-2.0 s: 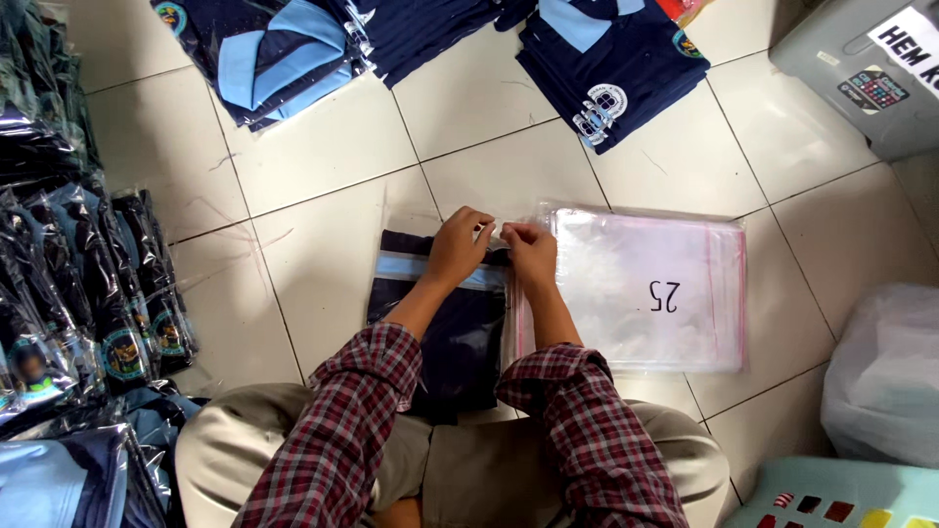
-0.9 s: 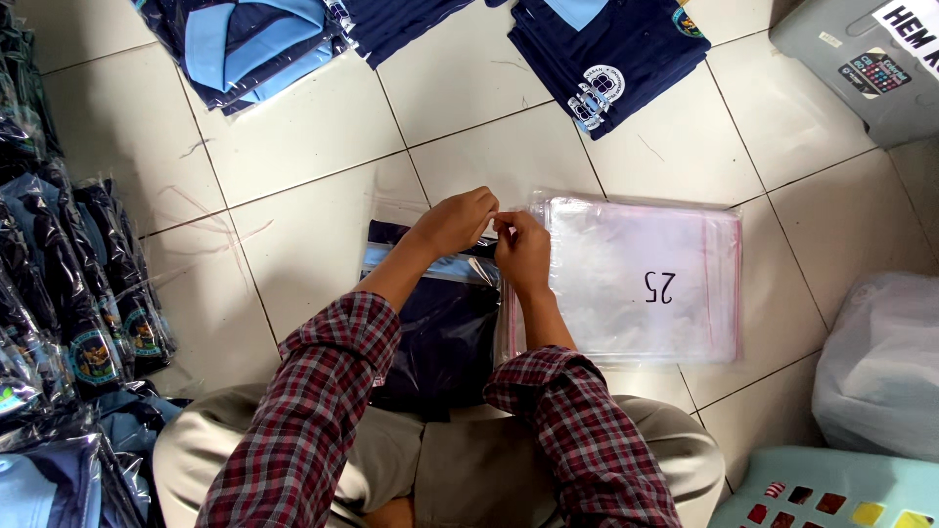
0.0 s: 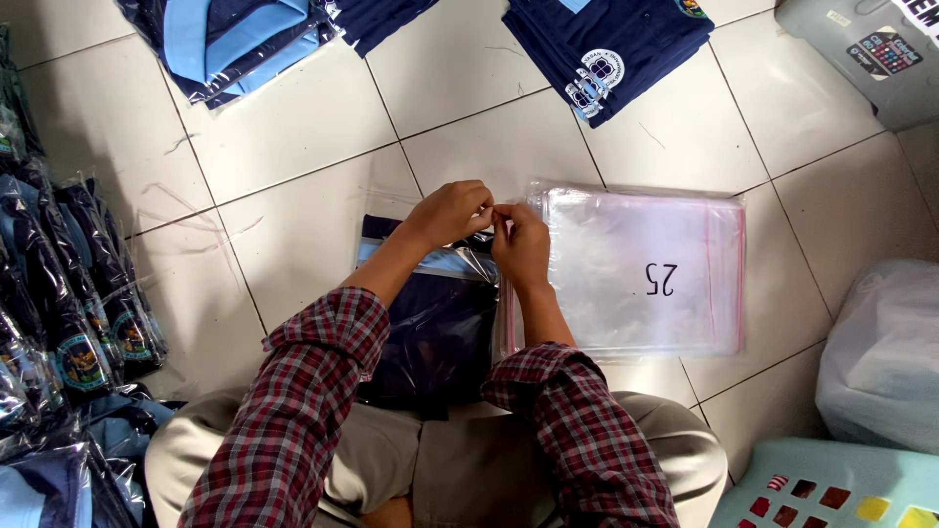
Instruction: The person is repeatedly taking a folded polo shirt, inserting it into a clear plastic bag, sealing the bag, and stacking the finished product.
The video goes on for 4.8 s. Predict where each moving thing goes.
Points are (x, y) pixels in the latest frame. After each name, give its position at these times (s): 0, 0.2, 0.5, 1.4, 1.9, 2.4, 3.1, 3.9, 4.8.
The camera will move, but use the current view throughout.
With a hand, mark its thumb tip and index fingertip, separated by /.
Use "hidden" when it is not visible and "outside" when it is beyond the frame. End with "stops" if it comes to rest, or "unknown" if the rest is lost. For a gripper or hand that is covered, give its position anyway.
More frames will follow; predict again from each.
thin adhesive liner strip: hidden hidden hidden (95, 88) (155, 194) (200, 241) hidden hidden hidden
left hand: (491, 211)/(482, 212) (491, 212)/(480, 210) (489, 207)/(480, 204) (9, 65)/(15, 79) (99, 231)/(95, 240) (184, 209)/(163, 227) (381, 214)/(377, 208) (363, 210)/(364, 202) (356, 195)/(360, 209)
right hand: (496, 216)/(493, 211) (496, 219)/(490, 215) (497, 214)/(491, 210) (520, 212)/(513, 208) (508, 224)/(516, 219) (501, 234)/(507, 240) (489, 219)/(506, 224) (498, 221)/(503, 216) (508, 182)/(493, 202)

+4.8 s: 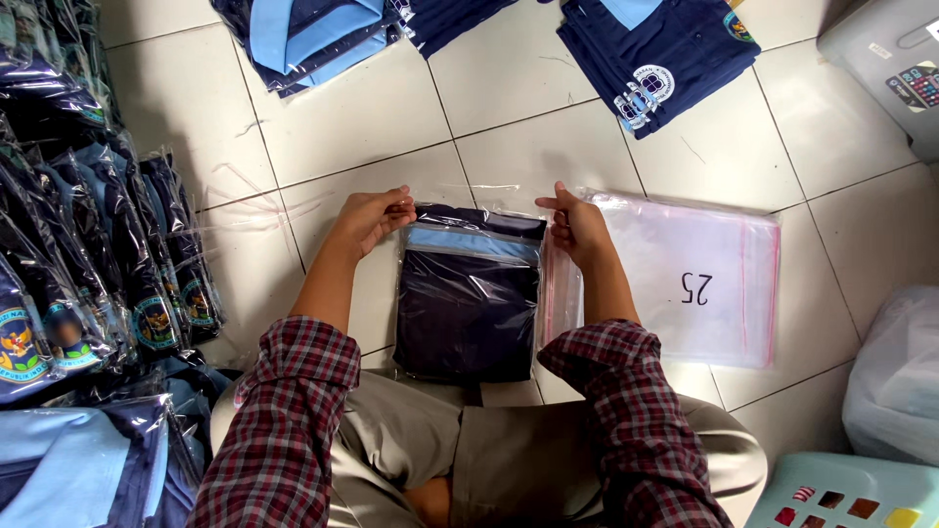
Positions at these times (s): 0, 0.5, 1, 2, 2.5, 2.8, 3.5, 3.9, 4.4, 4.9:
left hand: (411, 187)/(411, 201) (411, 191)/(411, 201) (409, 190)/(409, 200) (406, 221)/(406, 205) (403, 223)/(409, 214) (400, 232)/(407, 216) (401, 230)/(409, 230) (441, 232)/(439, 206) (477, 257)/(471, 216) (465, 254)/(450, 212)
right hand: (556, 185)/(537, 203) (544, 190)/(540, 190) (545, 188)/(541, 186) (554, 222)/(552, 218) (554, 232)/(551, 228) (557, 232)/(556, 228) (544, 244)/(535, 241) (545, 240)/(539, 227) (479, 263)/(488, 223) (474, 270)/(483, 231)

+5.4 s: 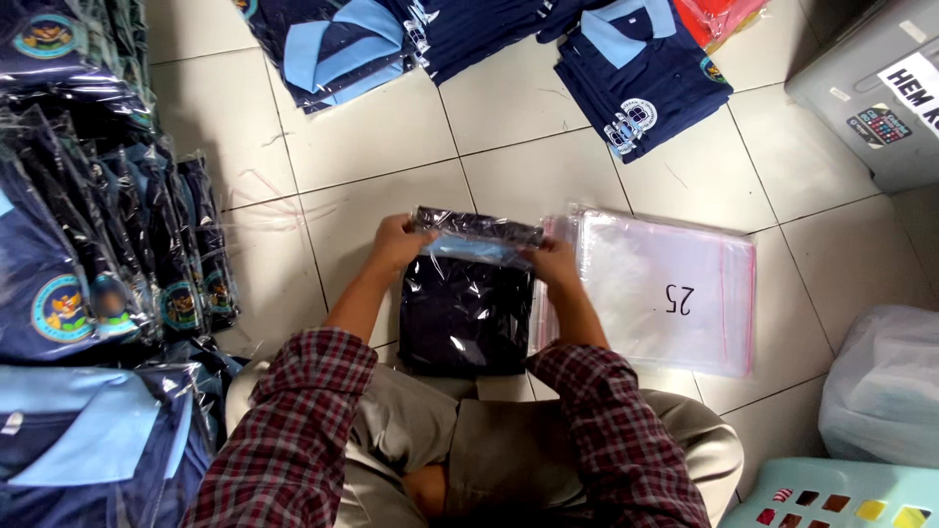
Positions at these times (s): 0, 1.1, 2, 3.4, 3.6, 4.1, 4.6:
navy polo shirt in clear plastic bag: (468, 293) (460, 285) outside outside stops
left hand: (435, 234)/(418, 224) (432, 257)/(411, 249) outside (402, 417)/(385, 399) (474, 386)/(466, 375) (478, 393)/(471, 383) (478, 394)/(473, 385)
right hand: (524, 246)/(527, 240) (490, 301)/(520, 287) outside (532, 311)/(543, 313) (534, 312)/(544, 312) (549, 297)/(554, 292) (541, 302)/(550, 301)

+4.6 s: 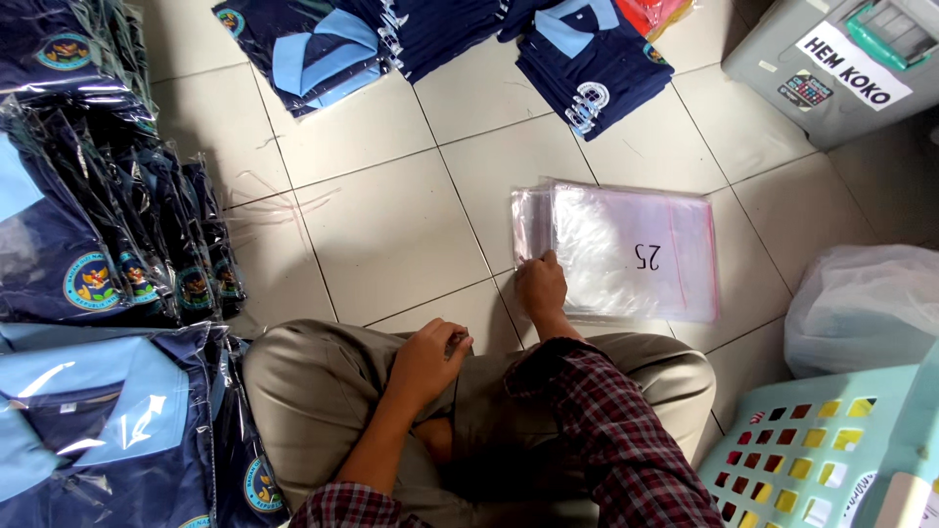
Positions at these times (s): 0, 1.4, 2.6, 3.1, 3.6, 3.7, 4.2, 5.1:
empty clear plastic bag: (616, 251) (444, 262) (453, 290) (448, 284) (458, 295) (478, 289) (473, 344) (395, 295)
left hand: (469, 340)/(464, 335) (476, 267)/(504, 249) (416, 279)/(407, 261) (451, 293)/(443, 273) (412, 279)/(403, 263) (443, 299)/(434, 283) (462, 336)/(463, 327) (389, 201)/(416, 170)
right hand: (521, 269)/(530, 269) (516, 294)/(510, 296) (567, 233)/(585, 218) (469, 277)/(460, 274) (515, 254)/(502, 254) (510, 255)/(498, 251) (474, 289)/(465, 275) (425, 373)/(420, 369)

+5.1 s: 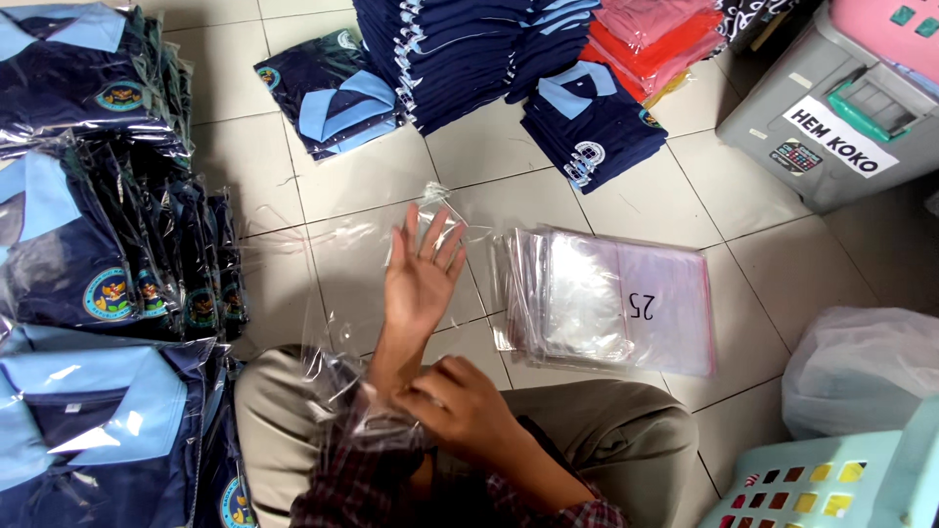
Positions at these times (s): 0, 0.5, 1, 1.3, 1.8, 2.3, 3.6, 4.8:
empty clear plastic bag: (389, 315) (413, 318) (418, 315) (449, 301) (469, 314) (436, 262) (442, 289) (442, 289)
folded navy polo shirt with light blue collar: (594, 125) (594, 125) (594, 125) (594, 125) (594, 125) (593, 114) (575, 293) outside
left hand: (393, 232)/(420, 206) (381, 237)/(476, 219) (390, 245)/(455, 230) (416, 315)/(460, 299) (402, 366)/(409, 359) (418, 350)/(426, 350) (475, 322)/(513, 356) (641, 471)/(683, 401)
right hand: (411, 392)/(406, 387) (525, 279)/(538, 267) (538, 267)/(535, 260) (561, 261)/(560, 259) (531, 232)/(528, 225) (620, 151)/(621, 152) (593, 269)/(591, 234) outside

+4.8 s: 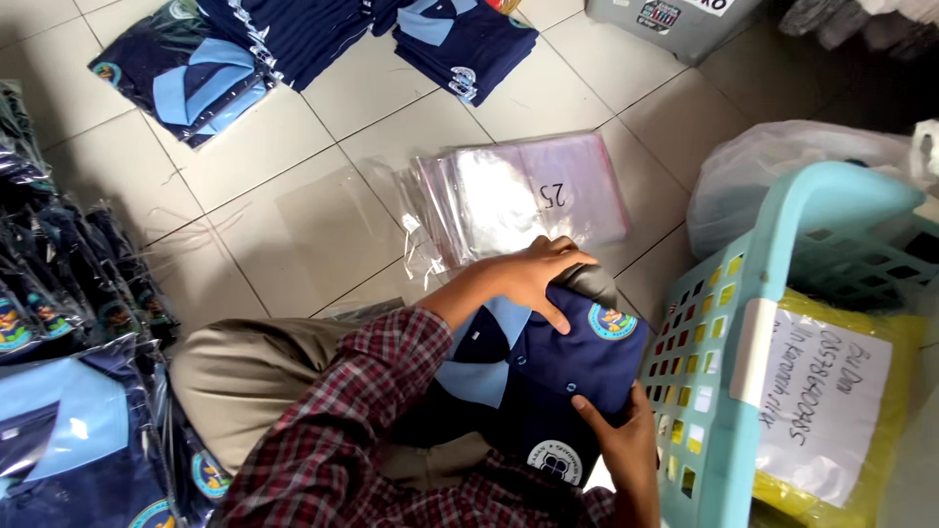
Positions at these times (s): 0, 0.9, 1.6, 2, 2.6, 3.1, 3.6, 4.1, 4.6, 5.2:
empty clear plastic bag: (349, 242) (349, 242) (349, 242) (349, 242) (349, 242) (351, 245) (349, 240) (331, 220) (325, 222) (314, 218)
folded navy polo shirt with light blue collar: (540, 374) (576, 330) (550, 356) (527, 343) (397, 279) (458, 205) (457, 200) (327, 293) (333, 284) (334, 272)
left hand: (565, 329)/(590, 261) (600, 308)/(623, 322) (536, 385)/(552, 394) (527, 365)/(546, 363) (414, 261)/(434, 260) (409, 319)/(405, 298) (379, 265)/(378, 264) (352, 244)/(355, 241) (302, 229)/(309, 224) (289, 228)/(283, 231)
right hand: (577, 399)/(605, 376) (557, 371)/(536, 339) (580, 486)/(565, 461) (602, 447)/(582, 435) (406, 289)/(408, 259) (462, 224)/(457, 190) (472, 220)/(467, 191) (408, 278)/(353, 290) (392, 278)/(358, 287) (397, 275)/(360, 274)

